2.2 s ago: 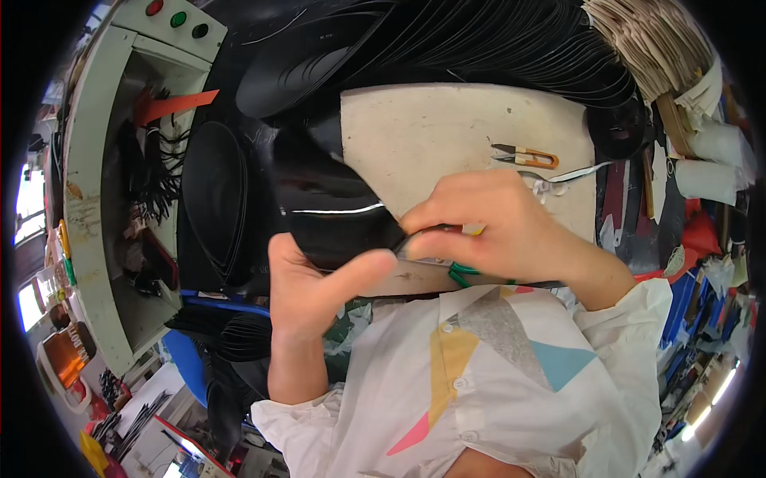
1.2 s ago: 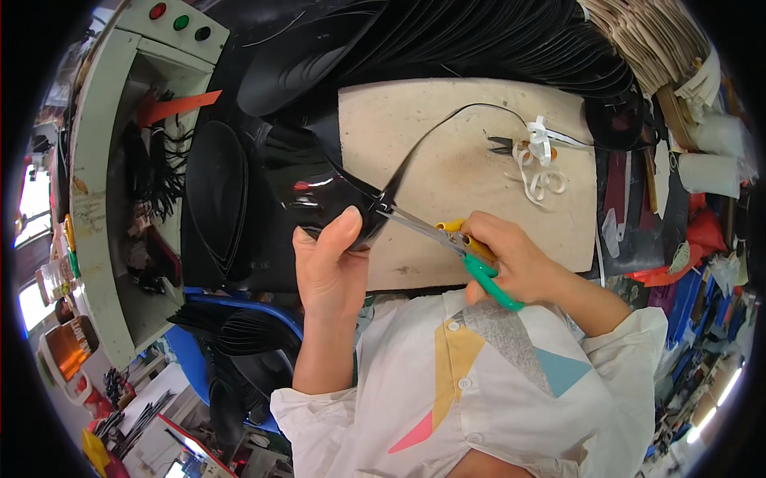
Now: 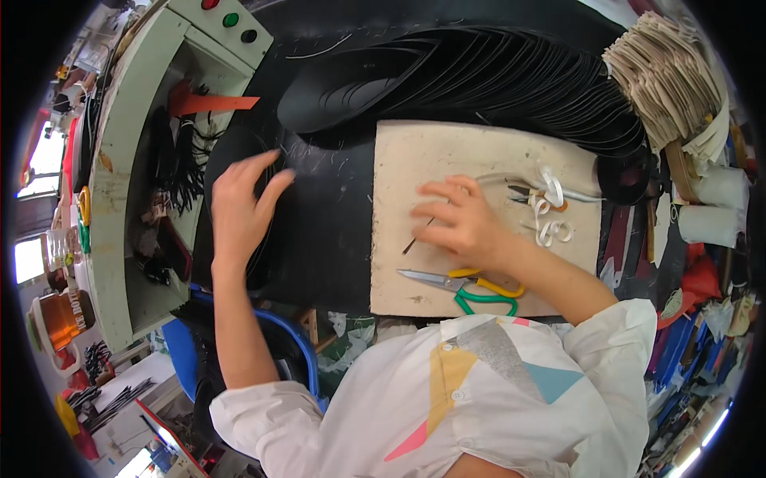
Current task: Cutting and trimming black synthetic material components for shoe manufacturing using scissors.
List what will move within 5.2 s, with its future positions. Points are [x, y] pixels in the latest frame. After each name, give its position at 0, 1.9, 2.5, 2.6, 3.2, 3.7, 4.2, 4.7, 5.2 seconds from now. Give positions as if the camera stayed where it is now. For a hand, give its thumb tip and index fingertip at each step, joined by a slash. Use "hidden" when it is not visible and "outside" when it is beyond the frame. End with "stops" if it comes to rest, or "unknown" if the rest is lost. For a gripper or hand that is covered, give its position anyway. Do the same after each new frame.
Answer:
scissors with yellow and green handles: [457, 284] [457, 284] [457, 284] [457, 284] [457, 284] [454, 285] [478, 273] [469, 269] [459, 277]
long black tape strip: [440, 210] [488, 236] [447, 250] [487, 237] [515, 195] [437, 179] [448, 167] [460, 168] [441, 181]
glossy black shoe upper: [249, 215] [234, 204] [234, 204] [234, 204] [234, 204] [234, 204] [234, 204] [234, 204] hidden
glossy black shoe upper: [335, 93] [391, 202] [403, 211] [405, 212] [391, 192] [329, 195] [355, 206] [359, 207] [164, 178]
left hand: [289, 175]/[274, 157] [434, 234]/[416, 268] [397, 246]/[387, 283] [395, 250]/[390, 283] [412, 248]/[397, 205] [381, 241]/[373, 219] [376, 241]/[374, 207] [377, 252]/[388, 214] [240, 230]/[225, 227]
right hand: [440, 234]/[426, 230] [464, 245]/[475, 230] [485, 251]/[495, 243] [482, 247]/[491, 240] [457, 244]/[478, 251] [484, 306]/[488, 291] [475, 327]/[492, 280] [454, 332]/[489, 275] [481, 296]/[494, 282]

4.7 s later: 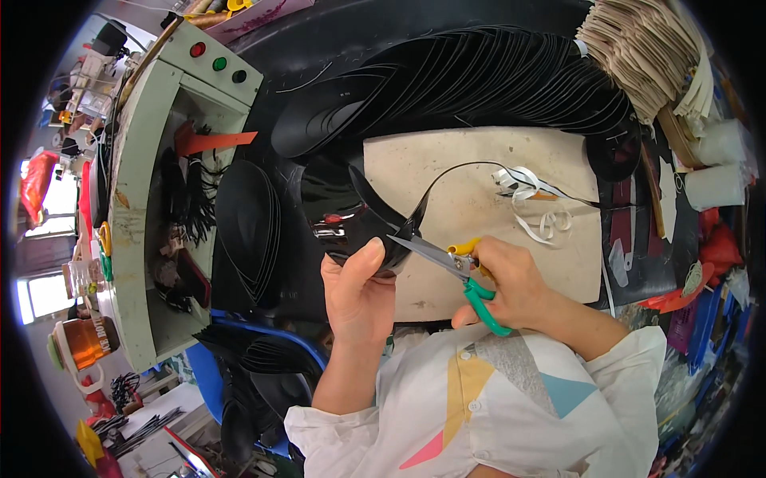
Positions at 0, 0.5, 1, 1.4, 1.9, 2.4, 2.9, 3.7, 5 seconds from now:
scissors with yellow and green handles: [461, 265] [459, 278] [463, 283] stops
long black tape strip: [448, 171] [431, 186] [394, 212] [387, 240] [411, 261] [444, 246] [446, 210] [456, 181] [452, 221]
glossy black shoe upper: [345, 215] [179, 205] [242, 226] stops
glossy black shoe upper: [318, 119] [318, 119] [318, 119] [318, 119] [318, 119] [318, 119] [318, 119] [318, 119] [406, 200]
curly white backing paper strip: [534, 203] [534, 203] [534, 203] [512, 198] [504, 200] [515, 192] [519, 198] hidden hidden
left hand: [360, 253]/[368, 218] [249, 248]/[236, 247] [390, 260]/[392, 248] [415, 243]/[419, 237] [432, 259]/[432, 255] [466, 247]/[469, 239] [424, 226]/[436, 222] [459, 180]/[451, 172] [431, 232]/[439, 211]
right hand: [450, 328]/[481, 270] [483, 294]/[493, 278] [438, 218]/[423, 202] [444, 246]/[433, 224] [465, 266]/[455, 252] [494, 248]/[492, 233] [558, 172]/[553, 167] [509, 185]/[495, 159] [467, 217]/[469, 206]

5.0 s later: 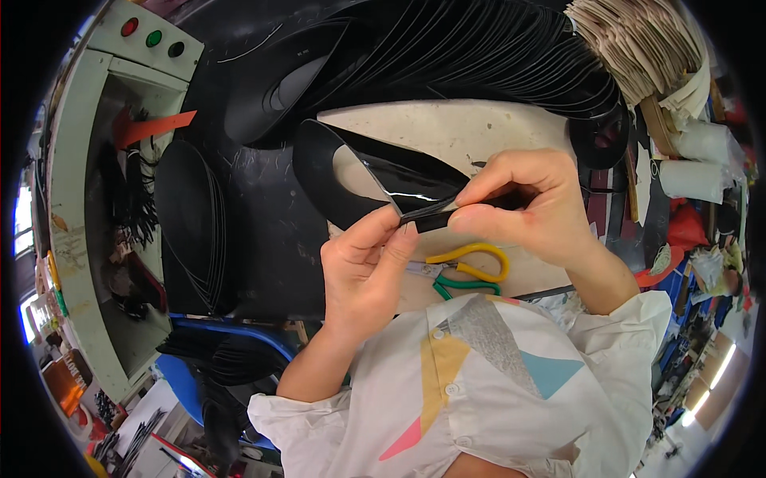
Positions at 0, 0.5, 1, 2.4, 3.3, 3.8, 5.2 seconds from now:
scissors with yellow and green handles: [438, 270] [438, 270] [438, 270] [436, 270] [433, 262] [454, 249] [429, 277]
long black tape strip: [438, 220] [478, 209] [417, 243] [410, 177] [430, 169] [442, 160] [691, 130]
glossy black shoe upper: [371, 179] [367, 189] [347, 192] [270, 205] [304, 214] [309, 204] [188, 227]
left hand: [412, 233]/[421, 206] [424, 232]/[422, 231] [368, 227]/[366, 263] [313, 245]/[301, 209] [328, 256]/[332, 217] [354, 258]/[337, 227] [364, 31]/[365, 53]
right hand: [460, 220]/[463, 206] [440, 222]/[449, 217] [459, 265]/[472, 256] [483, 291]/[477, 275] [427, 322]/[457, 263] [433, 295]/[464, 253] [672, 140]/[661, 127]

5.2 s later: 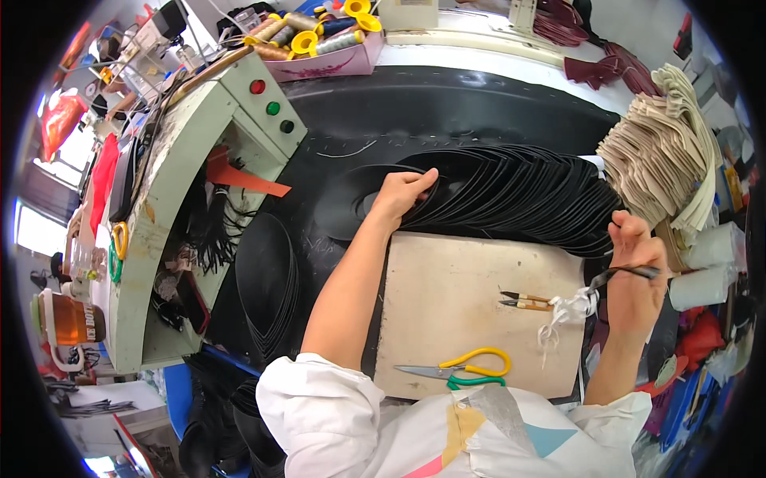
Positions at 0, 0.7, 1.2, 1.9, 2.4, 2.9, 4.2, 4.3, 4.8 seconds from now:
scissors with yellow and green handles: [450, 373] [450, 373] [450, 373] [450, 373] [450, 373] [450, 373] [475, 365] [468, 368] [462, 360]
long black tape strip: [627, 270] [580, 301] [486, 317] [486, 334] [446, 343] [481, 323] [466, 295] [469, 291] [475, 282]
glossy black shoe upper: [365, 201] [358, 203] [422, 283] [416, 306] [422, 304] [413, 313] [383, 315] [382, 313] [387, 310]
left hand: [437, 172]/[434, 188] [417, 177]/[412, 175] [421, 298]/[422, 294] [445, 342]/[448, 340] [421, 328]/[404, 359] [392, 350]/[398, 363] [390, 338]/[385, 309] [390, 336]/[391, 307] [399, 333]/[402, 308]
right hand: [631, 273]/[627, 265] [583, 290]/[585, 281] [502, 321]/[505, 314] [457, 337]/[461, 331] [477, 359]/[485, 351] [457, 340]/[467, 332] [465, 404]/[485, 371] [457, 412]/[478, 376] [443, 404]/[481, 367]

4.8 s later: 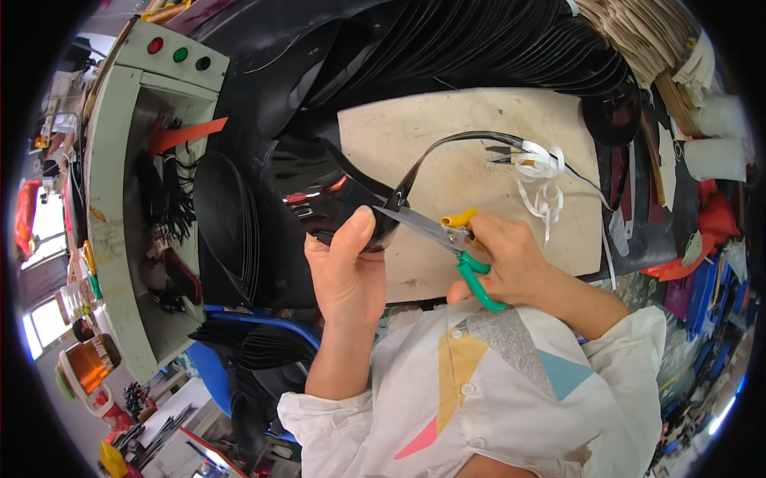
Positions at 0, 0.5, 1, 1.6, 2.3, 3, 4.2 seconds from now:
scissors with yellow and green handles: [456, 240] [436, 258] [440, 253] [440, 253] [440, 253] [440, 253] [451, 255]
long black tape strip: [450, 139] [442, 182] [407, 203] [435, 199] [479, 191] [491, 184] [416, 159]
glossy black shoe upper: [326, 191] [164, 208] [217, 205] stops
glossy black shoe upper: [299, 86] [299, 86] [312, 76] [366, 152] [366, 168] [372, 179] [292, 200]
left hand: [351, 219]/[351, 186] [230, 248]/[219, 249] [332, 28]/[321, 48] [390, 195]/[394, 203] [421, 209]/[422, 205] [358, 220]/[370, 254] [315, 225]/[309, 189]
right hand: [444, 302]/[483, 245] [466, 267]/[468, 242] [430, 207]/[427, 201] [456, 195]/[448, 180] [436, 195]/[443, 188] [454, 198]/[468, 191] [485, 260]/[485, 236]

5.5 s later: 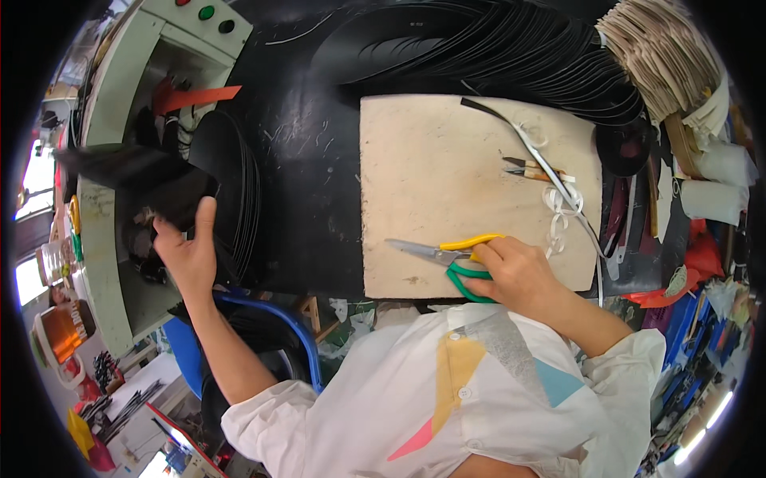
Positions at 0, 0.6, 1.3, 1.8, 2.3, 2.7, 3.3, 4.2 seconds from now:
long black tape strip: [517, 129] [489, 122] [512, 161] [503, 202] [493, 211] [449, 223] [530, 236] [508, 237]
glossy black shoe upper: [146, 179] [219, 182] [219, 182] [219, 182] [219, 182] [219, 182] [219, 182] hidden
glossy black shoe upper: [365, 54] [352, 52] [389, 109] [404, 169] [392, 175] [388, 175] [349, 198] [270, 162]
left hand: [208, 207]/[196, 201] [441, 20]/[420, 33] [416, 129]/[412, 125] [441, 223]/[448, 211] [429, 209]/[415, 240] [386, 210]/[379, 254] [323, 245]/[350, 229] [334, 229]/[317, 197]
right hand: [469, 273]/[485, 254] [500, 131]/[503, 129] [524, 174]/[526, 159] [470, 207]/[472, 205] [471, 213]/[474, 210] [503, 244]/[516, 233] [435, 212]/[441, 189] [591, 260]/[590, 245]

